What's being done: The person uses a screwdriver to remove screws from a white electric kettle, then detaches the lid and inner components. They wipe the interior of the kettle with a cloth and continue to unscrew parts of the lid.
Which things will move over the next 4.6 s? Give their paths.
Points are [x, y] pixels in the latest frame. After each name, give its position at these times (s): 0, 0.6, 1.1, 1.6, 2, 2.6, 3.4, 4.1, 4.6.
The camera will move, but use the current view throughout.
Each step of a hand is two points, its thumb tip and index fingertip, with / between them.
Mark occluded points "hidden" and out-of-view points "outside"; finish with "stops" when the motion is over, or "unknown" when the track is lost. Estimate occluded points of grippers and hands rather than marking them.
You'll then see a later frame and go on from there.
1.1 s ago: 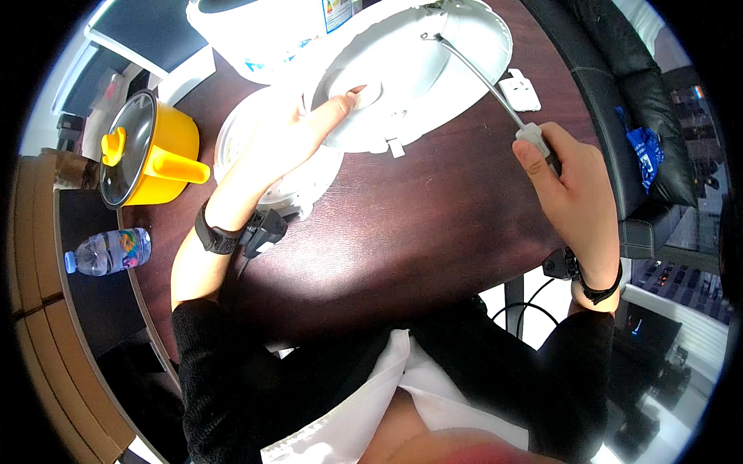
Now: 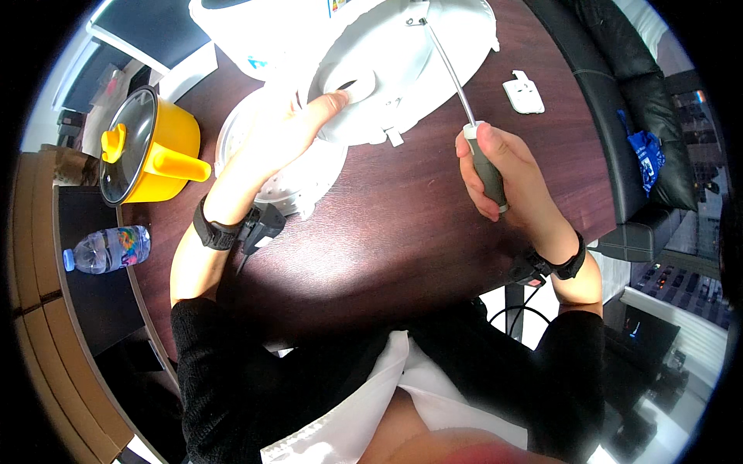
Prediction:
screwdriver with gray handle: [471, 125] [468, 109] [466, 119] [471, 125] [476, 122] [486, 64] [479, 137] [465, 133] [452, 134]
white plastic appliance lid: [397, 63] [369, 69] [392, 62] [394, 57] [395, 59] [393, 59] stops
left hand: [345, 99]/[341, 50] [323, 84]/[326, 47] [335, 89]/[330, 60] [353, 92]/[335, 22] [354, 90]/[335, 19] [353, 90]/[335, 18] [349, 82]/[331, 17] [345, 90]/[329, 21] [320, 108]/[314, 43]
right hand: [487, 120]/[461, 157] [478, 105]/[453, 133] [458, 88]/[463, 145] [462, 83]/[460, 139] [459, 83]/[472, 142] [474, 66]/[504, 87] [471, 93]/[476, 154] [456, 89]/[458, 149] [440, 85]/[436, 146]

